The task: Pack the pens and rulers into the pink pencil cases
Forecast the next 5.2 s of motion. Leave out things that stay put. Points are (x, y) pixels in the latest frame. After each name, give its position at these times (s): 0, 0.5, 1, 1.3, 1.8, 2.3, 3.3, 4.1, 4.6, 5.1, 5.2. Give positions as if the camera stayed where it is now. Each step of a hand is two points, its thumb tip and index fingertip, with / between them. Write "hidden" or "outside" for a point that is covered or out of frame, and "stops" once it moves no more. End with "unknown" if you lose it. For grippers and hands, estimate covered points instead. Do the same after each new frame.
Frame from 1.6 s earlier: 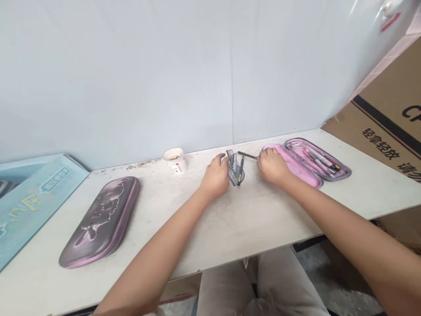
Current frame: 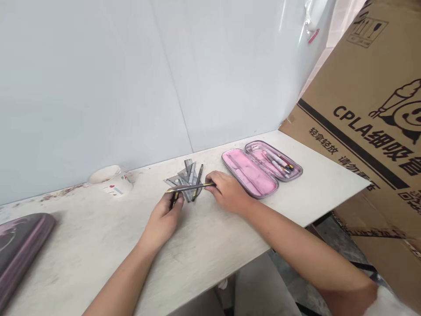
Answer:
black pen with gold trim: (191, 187) (205, 184) (203, 194) (211, 188) (273, 160) hidden hidden hidden hidden hidden hidden
black pen with gold trim: hidden (174, 204) (187, 204) hidden hidden hidden hidden hidden hidden hidden hidden
black pen with gold trim: (198, 182) (198, 182) (198, 182) (198, 182) (198, 182) (201, 174) (255, 148) (270, 159) hidden hidden hidden
long gray set square: (176, 184) (176, 184) (176, 184) (176, 184) (176, 184) (176, 184) (176, 184) (176, 184) (170, 187) (172, 193) (173, 196)
right hand: (208, 186)/(206, 185) (220, 183)/(217, 183) (215, 190)/(213, 191) (223, 186)/(221, 185) (282, 165)/(281, 164) (246, 173)/(245, 174) (260, 157)/(262, 159) (274, 168)/(274, 170) (240, 178)/(239, 178) (189, 193)/(190, 185) (193, 191)/(194, 183)

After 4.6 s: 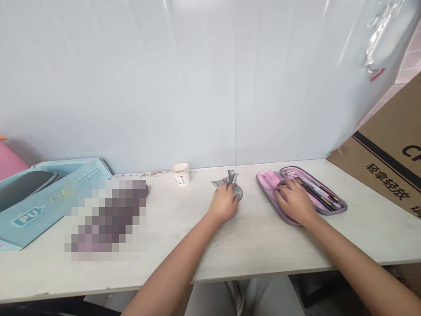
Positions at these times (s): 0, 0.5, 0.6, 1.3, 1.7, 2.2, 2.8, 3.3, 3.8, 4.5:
long gray set square: (218, 184) (218, 190) (218, 192) (224, 190) (277, 175) (275, 184) (275, 192) (275, 192) hidden hidden
gray protractor: (237, 192) (233, 189) (235, 187) (236, 188) (236, 188) (236, 188) (238, 189) (241, 193) (268, 193) (275, 197)
left hand: (239, 196)/(237, 186) (219, 197)/(219, 193) (216, 197)/(217, 194) (223, 189)/(221, 176) (277, 200)/(278, 186) (277, 198)/(279, 191) (231, 197)/(229, 188) (232, 196)/(229, 192) (269, 202)/(266, 184) (283, 204)/(277, 193)
right hand: (277, 192)/(276, 192) (230, 194)/(231, 188) (233, 193)/(234, 187) (235, 194)/(233, 191) (287, 182)/(283, 179) (281, 195)/(280, 193) (242, 192)/(248, 188) (237, 198)/(240, 189) (277, 188)/(276, 177) (282, 199)/(283, 196)

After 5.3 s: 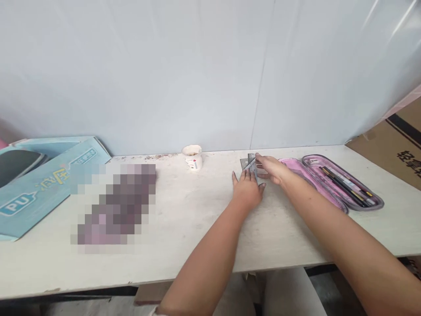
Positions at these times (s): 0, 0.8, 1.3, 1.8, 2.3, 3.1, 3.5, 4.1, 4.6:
pink embossed pencil case: (329, 183) (329, 183) (329, 183) (329, 183) (329, 183) (322, 178) (317, 176) (323, 179) (273, 178)
gray straight ruler: (253, 167) (299, 165) (300, 176) (302, 179) (302, 179) (302, 179) (302, 179) hidden hidden
small gray set square: (247, 164) (247, 164) (247, 164) (243, 161) (247, 162) (332, 178) (332, 178) hidden hidden
left hand: (265, 184)/(254, 172) (318, 208)/(309, 182) (310, 195)/(303, 183) (236, 158)/(237, 154) (242, 172)/(242, 166) (286, 178)/(295, 172) (297, 187)/(299, 184) (347, 196)/(332, 168) (286, 165)/(267, 159)
right hand: (256, 156)/(251, 162) (311, 176)/(306, 165) (309, 181)/(303, 178) (249, 169)/(247, 166) (247, 171)/(247, 162) (358, 170)/(354, 169) (358, 172)/(349, 174) (384, 170)/(348, 171) (289, 193)/(282, 186)

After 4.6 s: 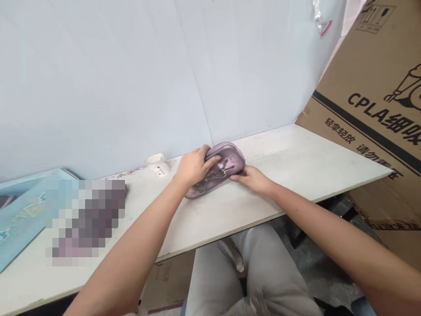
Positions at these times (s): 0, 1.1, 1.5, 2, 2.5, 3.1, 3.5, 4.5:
pink embossed pencil case: (216, 169) (224, 170) (229, 171) (226, 179) (270, 156) (263, 159) (189, 192) (139, 199)
pink embossed pencil case: (91, 219) (91, 219) (91, 219) (91, 219) (91, 219) (91, 219) (91, 219) (53, 242)
left hand: (219, 157)/(210, 155) (240, 155)/(236, 157) (223, 157)/(223, 161) (184, 181)/(196, 186) (276, 104)/(279, 116) (255, 168)/(248, 166) (180, 203)/(175, 196) (66, 216)/(90, 217)
right hand: (230, 179)/(229, 174) (235, 148)/(238, 151) (233, 155)/(235, 147) (235, 168)/(236, 158) (276, 137)/(282, 117) (274, 166)/(279, 158) (190, 201)/(203, 183) (86, 207)/(100, 206)

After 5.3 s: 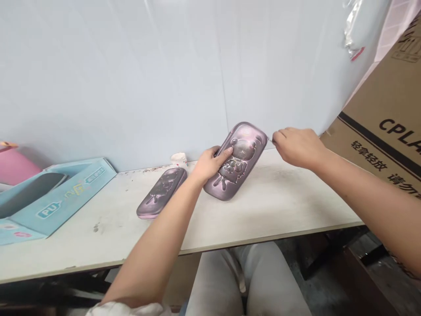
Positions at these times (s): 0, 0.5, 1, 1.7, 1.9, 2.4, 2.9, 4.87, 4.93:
pink embossed pencil case: (236, 161) (233, 164) (256, 172) (258, 178) (269, 164) (235, 169) (216, 167) (208, 163) (211, 165)
bunch of pens and markers: hidden hidden hidden (269, 183) (274, 168) (228, 178) (212, 191) (209, 184) (209, 184)
left hand: (235, 152)/(231, 159) (214, 160)/(227, 157) (256, 159)/(247, 162) (271, 180)/(260, 166) (277, 160)/(269, 148) (234, 167)/(231, 158) (213, 179)/(209, 168) unknown
right hand: (278, 144)/(275, 147) (250, 199)/(247, 200) (260, 170)/(260, 163) (282, 183)/(281, 171) (292, 168)/(288, 152) (237, 167)/(234, 159) (214, 175)/(214, 163) (243, 190)/(244, 192) (248, 187)/(248, 188)

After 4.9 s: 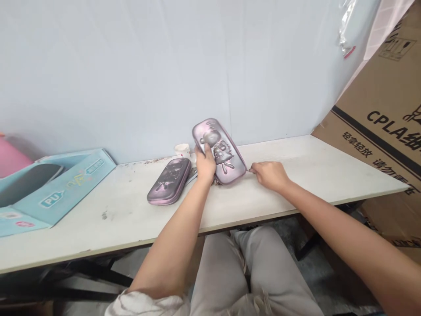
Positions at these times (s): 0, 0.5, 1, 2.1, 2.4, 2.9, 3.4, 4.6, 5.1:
pink embossed pencil case: (218, 151) (265, 193) (287, 166) (252, 162) stops
bunch of pens and markers: (219, 167) (219, 167) (219, 167) (210, 159) (213, 159) (221, 168) (226, 164) (225, 167) (225, 167)
bunch of gray rulers: (192, 176) (192, 176) (192, 176) (192, 176) (192, 176) (192, 176) (206, 179) (205, 171) (205, 171)
slim white pen: hidden hidden (211, 175) (211, 175) (211, 175) (211, 175) (213, 163) hidden (217, 155)
left hand: (207, 142)/(204, 141) (268, 179)/(269, 169) (279, 155)/(274, 155) (203, 141)/(205, 144) (205, 141)/(208, 143) (207, 144)/(213, 149) (212, 163)/(215, 166) (215, 163)/(221, 161) (210, 165)/(211, 170)
right hand: (252, 171)/(252, 173) (285, 153)/(284, 160) (291, 157)/(290, 152) (217, 174)/(221, 171) (220, 172)/(224, 175) (230, 191)/(231, 195) (215, 182)/(217, 182) (224, 163)/(226, 165) (227, 159)/(226, 163)

